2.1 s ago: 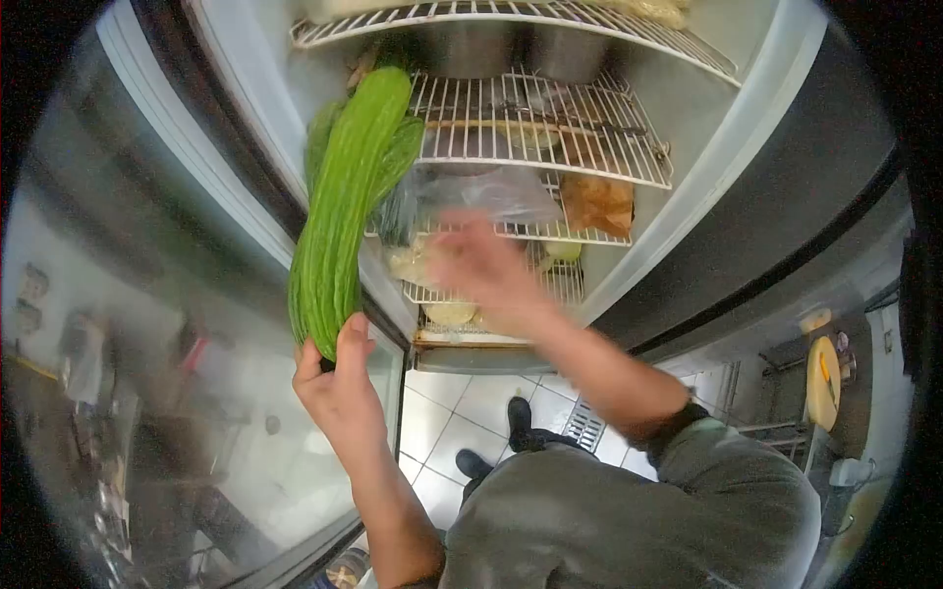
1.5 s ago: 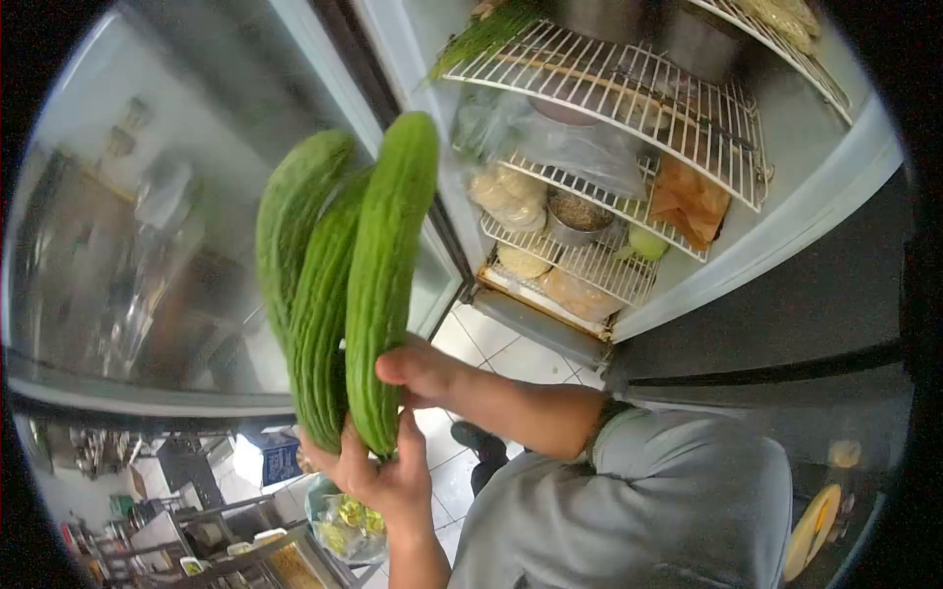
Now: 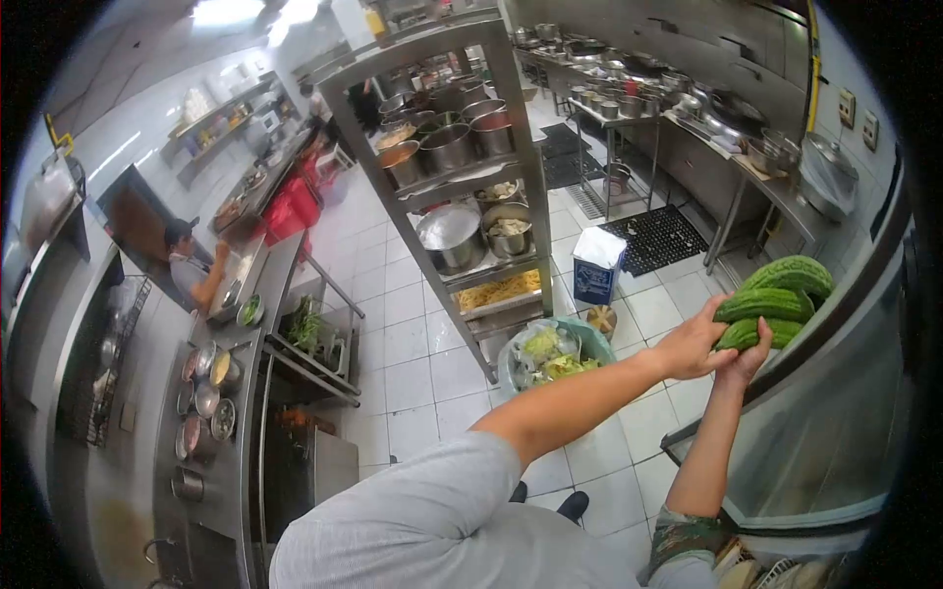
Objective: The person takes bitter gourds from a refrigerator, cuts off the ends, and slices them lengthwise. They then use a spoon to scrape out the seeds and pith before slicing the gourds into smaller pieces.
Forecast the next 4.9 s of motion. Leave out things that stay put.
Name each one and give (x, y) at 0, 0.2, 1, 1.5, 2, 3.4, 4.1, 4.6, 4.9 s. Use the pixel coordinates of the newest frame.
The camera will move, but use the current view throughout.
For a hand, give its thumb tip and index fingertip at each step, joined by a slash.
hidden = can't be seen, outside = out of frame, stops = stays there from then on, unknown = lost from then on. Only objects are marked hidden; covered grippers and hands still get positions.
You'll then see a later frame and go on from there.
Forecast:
green bitter gourd: (763, 305) (734, 334) (324, 305) (292, 240) (308, 199) (394, 109) (424, 104) (405, 99) (421, 107)
curved green bitter gourd: (784, 275) (770, 304) (350, 281) (289, 234) (306, 204) (403, 111) (432, 108) (424, 115) (424, 115)
long light green bitter gourd: (759, 334) (743, 367) (349, 307) (298, 231) (317, 194) (410, 118) (426, 109) stops
glass refrigerator door: (810, 412) (798, 439) hidden hidden hidden hidden hidden hidden hidden
left hand: (731, 360)/(736, 335) (694, 399)/(706, 372) (311, 362)/(311, 335) (290, 270)/(285, 265) (299, 210)/(294, 208) (397, 113)/(402, 112) (423, 111)/(431, 109) (408, 89)/(413, 87) (421, 109)/(422, 110)
right hand: (765, 320)/(752, 296) (742, 356)/(728, 325) (320, 334)/(333, 321) (287, 242)/(281, 250) (307, 208)/(307, 210) (402, 121)/(411, 118) (415, 115)/(420, 112) (406, 113)/(410, 111) (400, 112)/(406, 111)

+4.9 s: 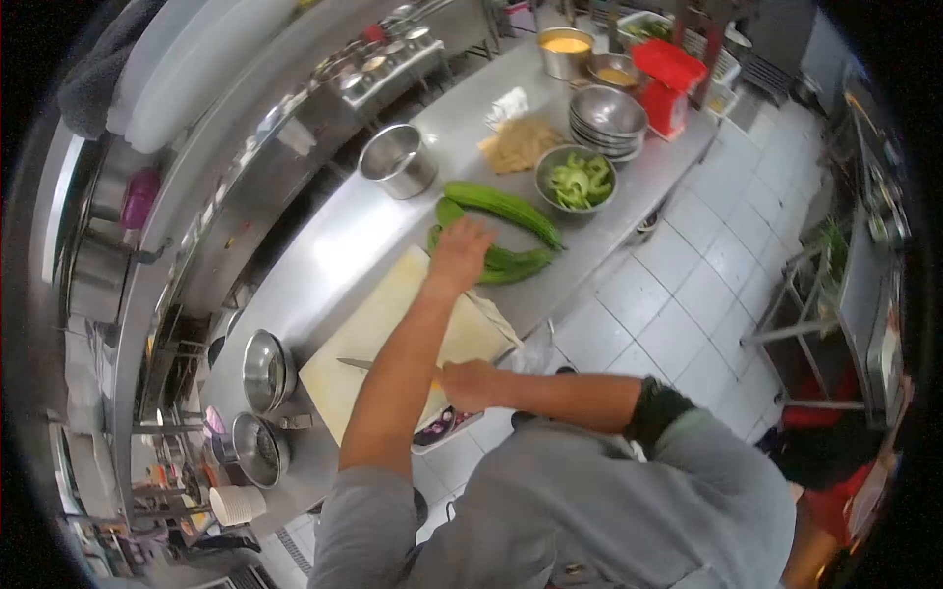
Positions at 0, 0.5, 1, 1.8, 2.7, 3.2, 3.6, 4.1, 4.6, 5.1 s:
green bitter gourd: (474, 243) (398, 296) (366, 409) (360, 399) (352, 405) (351, 395) stops
knife with orange handle: (413, 375) (439, 354) (461, 344) (463, 341) (442, 354) (435, 369) (425, 398) (415, 416) (413, 431) (436, 462)
left hand: (476, 249)/(487, 234) (439, 309)/(430, 280) (392, 393)/(390, 382) (383, 425)/(370, 389) (374, 392)/(353, 370) (361, 371)/(348, 356) (356, 371)/(345, 356) (350, 396)/(340, 382) (351, 396)/(340, 381) (369, 375)/(340, 368)
right hand: (452, 396)/(438, 379) (471, 364)/(480, 357) (485, 367)/(487, 353) (468, 355)/(476, 349) (436, 365)/(444, 360) (426, 374)/(437, 376) (411, 399)/(420, 403) (401, 417)/(409, 420) (405, 432)/(413, 431) (435, 464)/(445, 463)

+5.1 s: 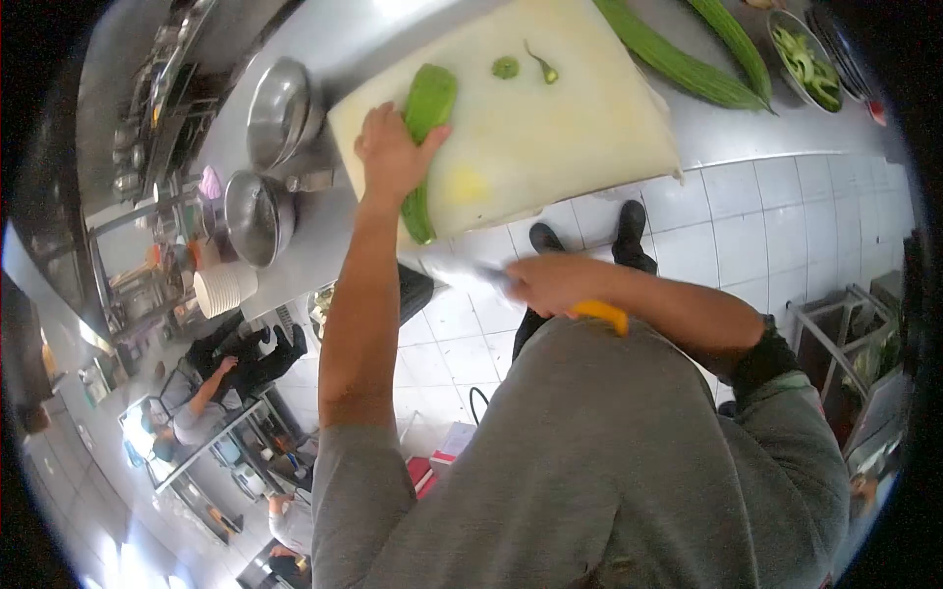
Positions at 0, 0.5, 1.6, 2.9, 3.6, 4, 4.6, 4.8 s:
green bitter gourd: (417, 150) (320, 269) (313, 217) stops
curved green bitter gourd: (678, 65) (678, 65) (678, 65) (431, 173) (422, 192) (437, 185) (401, 165) (409, 161)
knife with orange handle: (501, 280) (542, 273) (690, 210) (624, 140) (609, 123) (560, 145) (565, 165) (557, 183)
small seasoning shaker: (309, 181) (309, 181) (282, 136) (290, 137) stops
left hand: (444, 129)/(396, 112) (322, 249)/(316, 253) (291, 133)/(272, 140) (465, 173)/(450, 146) (437, 239)/(433, 175) (439, 164)/(403, 146) (409, 126)/(393, 107) (411, 124)/(403, 101)
right hand: (514, 296)/(524, 295) (582, 292)/(597, 297) (706, 253)/(705, 263) (671, 183)/(673, 173) (632, 146)/(644, 142) (599, 165)/(606, 161) (579, 186)/(589, 194) (565, 205)/(575, 214)

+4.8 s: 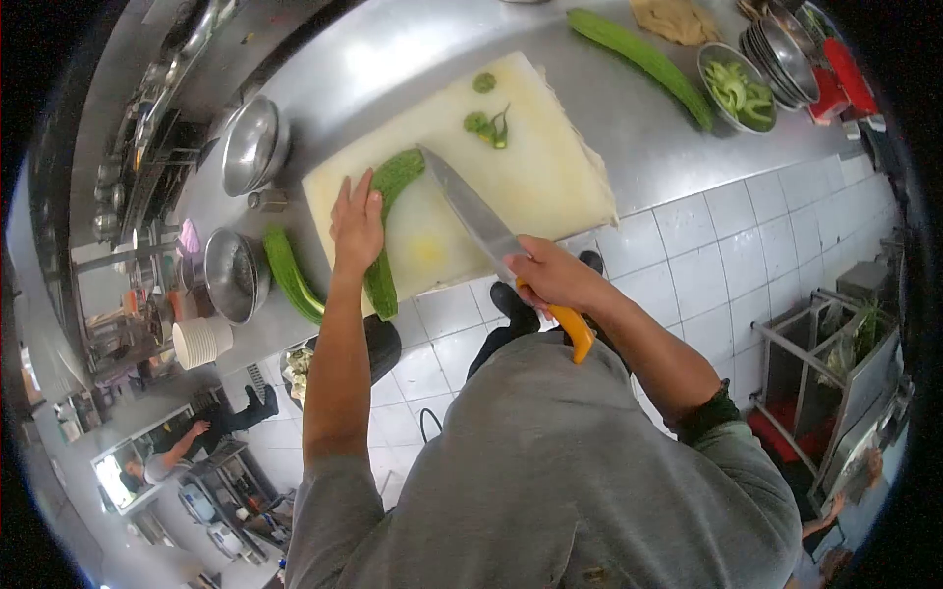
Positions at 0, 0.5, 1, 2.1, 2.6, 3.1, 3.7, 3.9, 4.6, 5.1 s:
curved green bitter gourd: (374, 228) (374, 227) (371, 223) hidden (362, 209) (283, 269) (294, 259) stops
long light green bitter gourd: (648, 60) (648, 60) (648, 60) (648, 60) (648, 60) (648, 60) (648, 60) (659, 57) (393, 244) (413, 253)
knife with orange handle: (501, 243) (452, 219) (457, 243) (423, 262) (422, 278) (498, 313) (647, 243) (626, 259) (583, 199) (511, 243)
right hand: (509, 262)/(519, 269) (449, 221)/(456, 227) (464, 256)/(469, 269) (430, 271)/(430, 262) (424, 289)/(433, 291) (522, 323)/(522, 317) (665, 277)/(665, 287) (648, 289)/(644, 290) (602, 222)/(606, 223) (543, 269)/(545, 258)

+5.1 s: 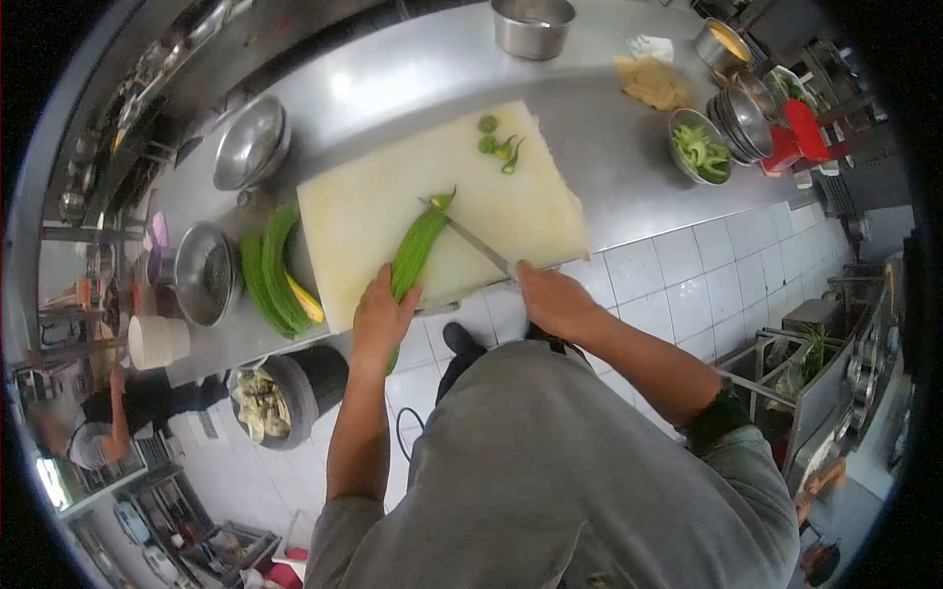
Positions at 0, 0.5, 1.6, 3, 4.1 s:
long light green bitter gourd: (408, 268) (401, 226) (414, 205) (406, 193) (398, 188)
knife with orange handle: (504, 265) (546, 233) (529, 207) (477, 239) (447, 284)
left hand: (414, 290)/(387, 263) (415, 240)/(397, 202) (414, 216)/(397, 189) (398, 197)/(387, 174) (409, 210)/(376, 187)
right hand: (532, 288)/(532, 280) (561, 239)/(566, 237) (537, 213)/(547, 224) (472, 241)/(479, 248) (453, 290)/(459, 296)

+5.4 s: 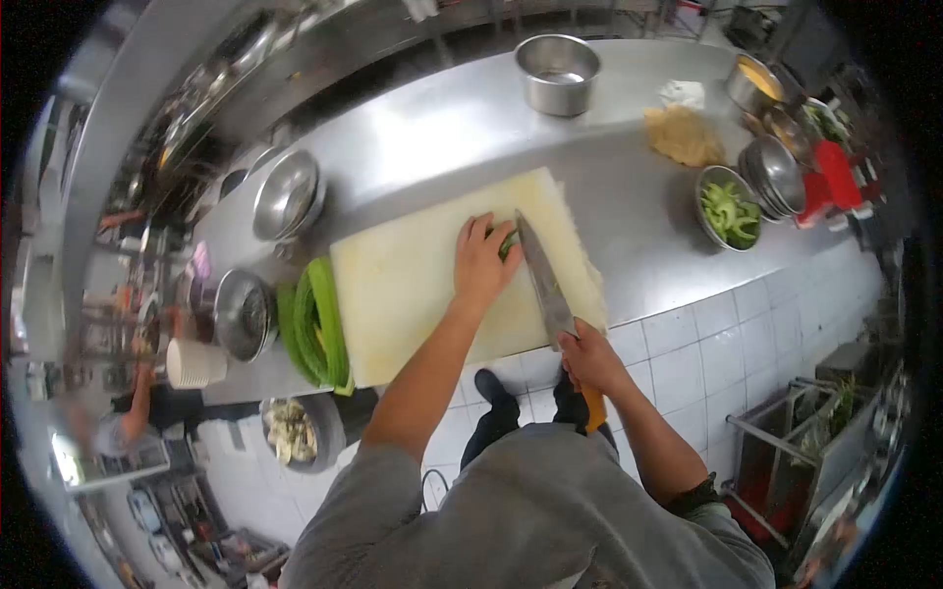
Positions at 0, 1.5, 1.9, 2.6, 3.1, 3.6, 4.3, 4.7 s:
long light green bitter gourd: (329, 324) (329, 324) (329, 324) (329, 324) (329, 324) (329, 327) (340, 327) (402, 303)
knife with orange handle: (557, 317) (373, 372) (507, 239) (503, 248) (513, 245) stops
metal spoon: hidden hidden hidden hidden (128, 314) (355, 325) (520, 329) (432, 311)
bitter gourd end trimmings: (504, 240) (286, 426) stops
left hand: (520, 250)/(509, 225) (245, 444)/(245, 442) (177, 354)/(175, 350) (184, 269)/(176, 264) (132, 316)/(125, 309) (303, 371)/(297, 331) (314, 339)/(341, 328) (378, 348)/(376, 316)
right hand: (563, 338)/(566, 343) (331, 429)/(345, 416) (478, 292)/(482, 264) (472, 301)/(473, 274) (199, 317)/(189, 288) (353, 334)/(358, 318) (489, 294)/(492, 276) (423, 320)/(429, 305)

